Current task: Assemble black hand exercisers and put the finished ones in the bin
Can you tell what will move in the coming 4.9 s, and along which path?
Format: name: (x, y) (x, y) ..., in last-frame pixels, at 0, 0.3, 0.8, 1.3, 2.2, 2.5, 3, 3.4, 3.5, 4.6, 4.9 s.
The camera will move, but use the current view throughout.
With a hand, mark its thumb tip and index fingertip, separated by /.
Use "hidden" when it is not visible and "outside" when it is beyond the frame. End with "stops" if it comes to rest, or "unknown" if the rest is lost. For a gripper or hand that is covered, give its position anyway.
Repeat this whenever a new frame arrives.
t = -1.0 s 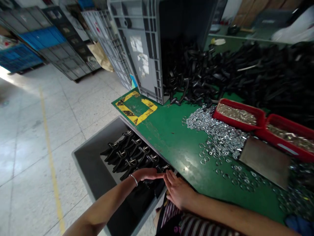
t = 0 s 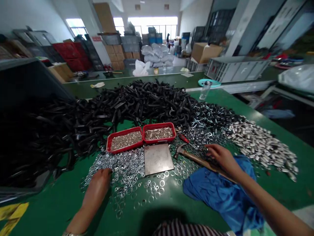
blue cloth: (223, 193) (223, 193) (223, 193) (223, 193) (223, 193) (223, 193) (223, 193) (234, 195) (233, 194) (235, 175) (235, 175)
silver metal spring: hidden hidden hidden hidden hidden hidden hidden hidden hidden (204, 138) (193, 139)
heap of silver metal springs: (262, 146) (262, 146) (265, 143) (258, 141) (244, 138) (233, 131) (220, 136) stops
right hand: (209, 149)/(205, 148) (234, 139)/(231, 136) (233, 132)/(238, 133) outside/(312, 157) (272, 135)/(266, 136) (245, 131)/(243, 130) (238, 156)/(234, 150) (280, 180)/(280, 178) (274, 176)/(272, 173) (204, 133)/(206, 136) unknown

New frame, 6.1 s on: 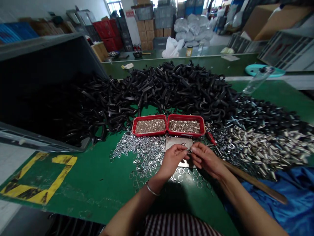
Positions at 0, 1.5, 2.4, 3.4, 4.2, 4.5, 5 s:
black exerciser handle: hidden (119, 143) (188, 180) (173, 147) (177, 149) (176, 150) (179, 153)
silver metal spring: (189, 152) (188, 161) (194, 163) (168, 135) (171, 138) (168, 139) (176, 140)
adjusting screw with black knob: hidden hidden hidden (193, 160) (182, 147) (181, 156) (187, 158)
left hand: (188, 151)/(186, 150) (118, 145)/(117, 139) (201, 167)/(197, 162) (173, 137)/(177, 139) (177, 140)/(179, 140) (175, 139)/(178, 139) (179, 142)/(181, 142)
right hand: (193, 147)/(194, 151) (193, 163)/(193, 159) (194, 156)/(192, 154) (193, 175)/(192, 178) (183, 149)/(181, 145) (183, 146)/(181, 142) (182, 149)/(183, 148)

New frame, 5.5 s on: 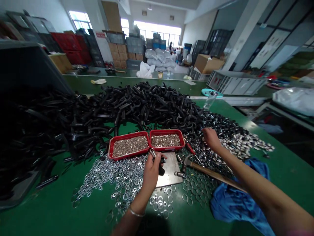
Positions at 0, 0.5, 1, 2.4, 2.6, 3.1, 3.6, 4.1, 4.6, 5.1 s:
wooden-handled hammer: (215, 176) (215, 176) (215, 176) (215, 176) (215, 176) (215, 176) (215, 176) (211, 173) (210, 170) (209, 180)
black exerciser handle: (161, 167) (161, 171) (159, 170) (163, 170) (163, 170) (164, 170) (166, 174) (161, 171) (161, 171) (165, 173)
silver metal spring: (153, 153) (152, 154) (153, 152) (159, 154) (158, 154) (159, 156) (166, 162) (171, 167) stops
adjusting screw with black knob: (180, 174) (180, 174) hidden (167, 164) (167, 164) (168, 167) (167, 178) stops
left hand: (159, 154)/(161, 155) (158, 153)/(159, 156) (159, 153)/(162, 155) (162, 157)/(164, 158) (161, 156)/(163, 158) (162, 157)/(163, 159) (174, 161)/(172, 158) (161, 141)/(161, 142) (165, 141)/(167, 139) (168, 163)/(165, 166)
right hand: (202, 134)/(198, 133) (194, 136)/(195, 132) (171, 166)/(169, 161) (165, 169)/(168, 173) (166, 168)/(163, 173) (172, 163)/(173, 168) (187, 170)/(185, 169) (206, 172)/(204, 170) (205, 171)/(207, 171) (198, 177)/(196, 173)

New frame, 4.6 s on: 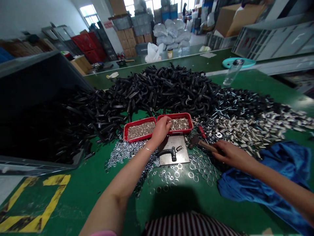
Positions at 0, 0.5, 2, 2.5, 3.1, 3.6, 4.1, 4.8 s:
wooden-handled hammer: (222, 153) (217, 162) stops
black exerciser handle: (168, 152) (171, 153) (179, 154) (180, 154) (179, 163) (183, 164) (185, 167) (177, 155)
black hooked exerciser handle: hidden hidden hidden (149, 104) (165, 155) (171, 152) (172, 155) (168, 150)
silver metal spring: (179, 149) (179, 148) (182, 137) (181, 138) (178, 142) (180, 142) (181, 147) (179, 142)
left hand: (170, 124)/(173, 123) (174, 145)/(172, 148) (147, 112)/(147, 112) (150, 106)/(152, 103) (168, 149)/(170, 148) (175, 147)/(176, 154) (176, 154)/(175, 153) unknown
right hand: (214, 154)/(217, 154) (203, 157)/(202, 155) (180, 137)/(178, 141) (180, 137)/(178, 141) (177, 145)/(181, 149) (178, 147)/(182, 151) (179, 150)/(183, 155) (180, 124)/(181, 125)

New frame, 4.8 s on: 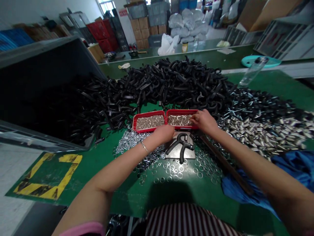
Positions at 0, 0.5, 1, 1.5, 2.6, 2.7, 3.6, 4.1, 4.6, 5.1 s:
wooden-handled hammer: (225, 164) (225, 164) (225, 164) (225, 164) (224, 159) (223, 160) (222, 154) (237, 176) (232, 169) (232, 169)
red-handled screwdriver: (213, 132) (213, 132) (213, 132) (213, 132) (213, 132) (213, 132) (213, 132) (213, 132) (211, 130) (206, 122)
black exerciser handle: (183, 151) (183, 151) (183, 151) (183, 151) (184, 151) (183, 151) (186, 151) (185, 150) (178, 152) (176, 151)
black hooked exerciser handle: (175, 144) (175, 144) (175, 144) (175, 144) (183, 137) (183, 137) (183, 142) (182, 141) (188, 147) (186, 149)
silver metal spring: (186, 138) (186, 138) (186, 138) (186, 138) hidden hidden hidden hidden (179, 137) (178, 137)
right hand: (190, 119)/(190, 121) (184, 117)/(184, 118) (191, 121)/(188, 121) (189, 131)/(189, 134) (203, 140)/(207, 138) (206, 145)/(212, 144) (207, 148)/(201, 143) (218, 154)/(213, 154) (210, 132)/(215, 133) (200, 125)/(201, 126)

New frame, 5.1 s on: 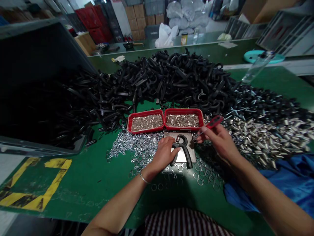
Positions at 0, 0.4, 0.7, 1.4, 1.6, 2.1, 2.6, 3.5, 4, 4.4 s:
red-handled screwdriver: (210, 125) (191, 131) (190, 133) (196, 136) (194, 136) (182, 134) (224, 129) (216, 134) stops
left hand: (179, 149)/(178, 142) (179, 153)/(178, 142) (179, 153)/(178, 141) (179, 153)/(178, 141) (179, 153)/(178, 140) (179, 153)/(179, 141) (176, 149)/(178, 141) (142, 119)/(143, 119) (179, 144)/(178, 145) (178, 145)/(177, 145)
right hand: (204, 128)/(204, 129) (188, 134)/(188, 134) (185, 137)/(186, 137) (191, 137)/(191, 135) (190, 138)/(190, 137) (178, 139)/(181, 139) (220, 132)/(222, 134) (151, 121)/(151, 121) (152, 119)/(150, 119) (152, 114)/(152, 114)

